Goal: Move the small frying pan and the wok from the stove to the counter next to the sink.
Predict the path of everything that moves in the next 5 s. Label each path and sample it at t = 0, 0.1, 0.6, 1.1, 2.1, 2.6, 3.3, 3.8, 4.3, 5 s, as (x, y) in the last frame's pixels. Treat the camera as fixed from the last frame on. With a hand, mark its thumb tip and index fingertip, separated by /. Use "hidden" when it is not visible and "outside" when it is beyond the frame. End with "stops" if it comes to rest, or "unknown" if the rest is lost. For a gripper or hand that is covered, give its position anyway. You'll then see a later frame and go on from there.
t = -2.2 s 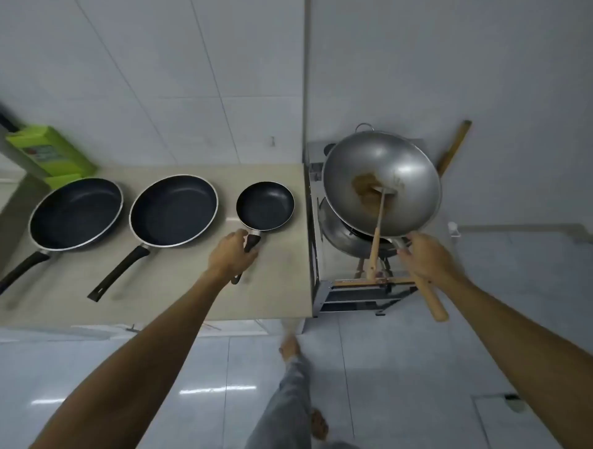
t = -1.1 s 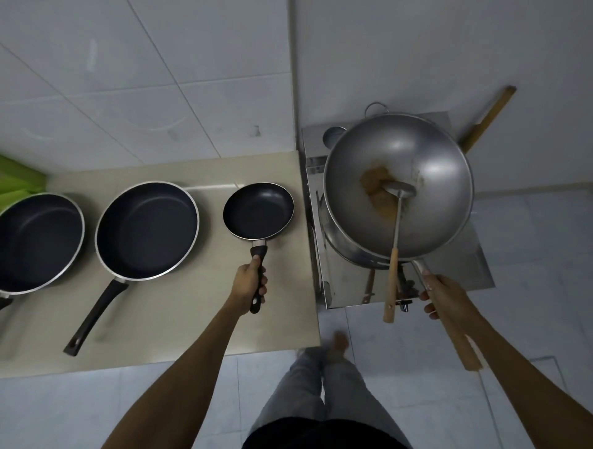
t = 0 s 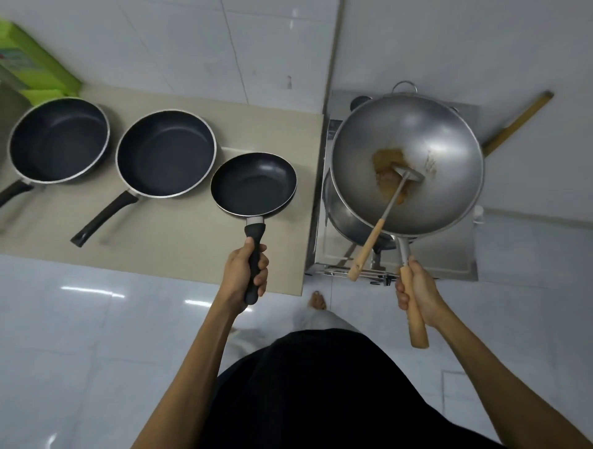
small black frying pan: (254, 185) (232, 191) (5, 236) outside outside outside outside outside outside outside
steel wok with spatula: (407, 165) (394, 167) (223, 171) outside outside outside outside outside outside outside
left hand: (251, 238)/(265, 251) (233, 245)/(247, 256) (26, 300)/(54, 308) outside outside outside outside outside outside outside
right hand: (410, 259)/(396, 277) (401, 262)/(388, 281) (248, 273)/(246, 293) (26, 246)/(58, 269) outside outside outside outside outside outside

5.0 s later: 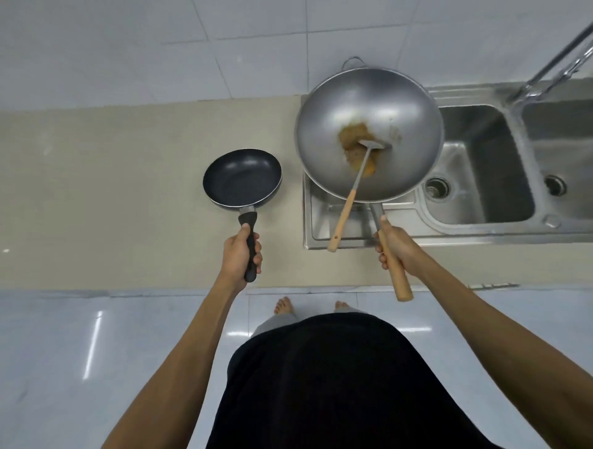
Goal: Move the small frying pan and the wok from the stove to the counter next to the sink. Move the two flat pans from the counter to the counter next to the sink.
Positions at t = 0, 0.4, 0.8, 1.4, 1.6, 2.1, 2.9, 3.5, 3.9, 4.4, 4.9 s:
small black frying pan: (243, 179) (237, 147) (240, 142) (243, 146) (242, 146) (242, 146) hidden hidden hidden hidden hidden
steel wok with spatula: (370, 135) (369, 131) (367, 132) (368, 132) (367, 133) (359, 141) stops
left hand: (246, 226)/(258, 240) (232, 190)/(241, 205) (240, 188)/(247, 204) (244, 206)/(240, 206) (255, 190)/(239, 182) (379, 202)/(375, 172) outside outside outside outside outside
right hand: (382, 215)/(374, 240) (360, 217)/(367, 229) (358, 221)/(368, 229) (360, 235)/(375, 231) (360, 227)/(381, 227) (461, 253)/(482, 255) outside outside outside outside outside

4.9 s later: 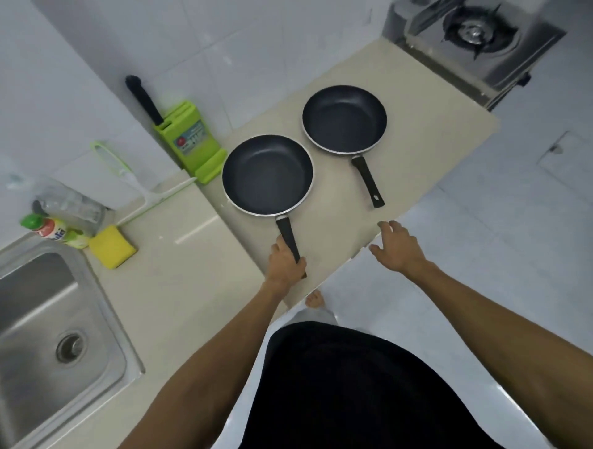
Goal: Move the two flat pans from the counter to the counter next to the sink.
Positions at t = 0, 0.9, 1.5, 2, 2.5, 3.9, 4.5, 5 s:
large black flat pan: (268, 176) (273, 170) (279, 154) (282, 146) (284, 147) outside outside outside
large black flat pan: (345, 120) (345, 120) (348, 116) (353, 104) (353, 104) (187, 262) outside outside
left hand: (303, 258)/(281, 242) (308, 217)/(317, 231) (330, 188)/(341, 188) (337, 170)/(350, 168) (338, 165)/(351, 165) outside outside outside
right hand: (372, 246)/(384, 228) (376, 185)/(383, 179) (372, 159)/(367, 175) (385, 136)/(387, 146) (386, 130)/(389, 142) (280, 323)/(301, 339) outside outside

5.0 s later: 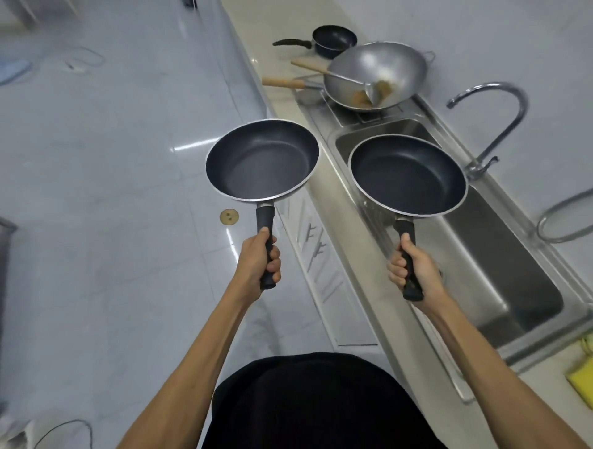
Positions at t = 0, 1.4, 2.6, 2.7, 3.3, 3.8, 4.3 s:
large black flat pan: (263, 160) outside outside outside outside outside outside
large black flat pan: (409, 176) outside outside outside outside outside outside
left hand: (265, 231)/(274, 243) (170, 17)/(175, 26) outside outside outside outside outside
right hand: (401, 235)/(399, 250) (259, 12)/(254, 19) outside outside outside outside outside/(262, 2)

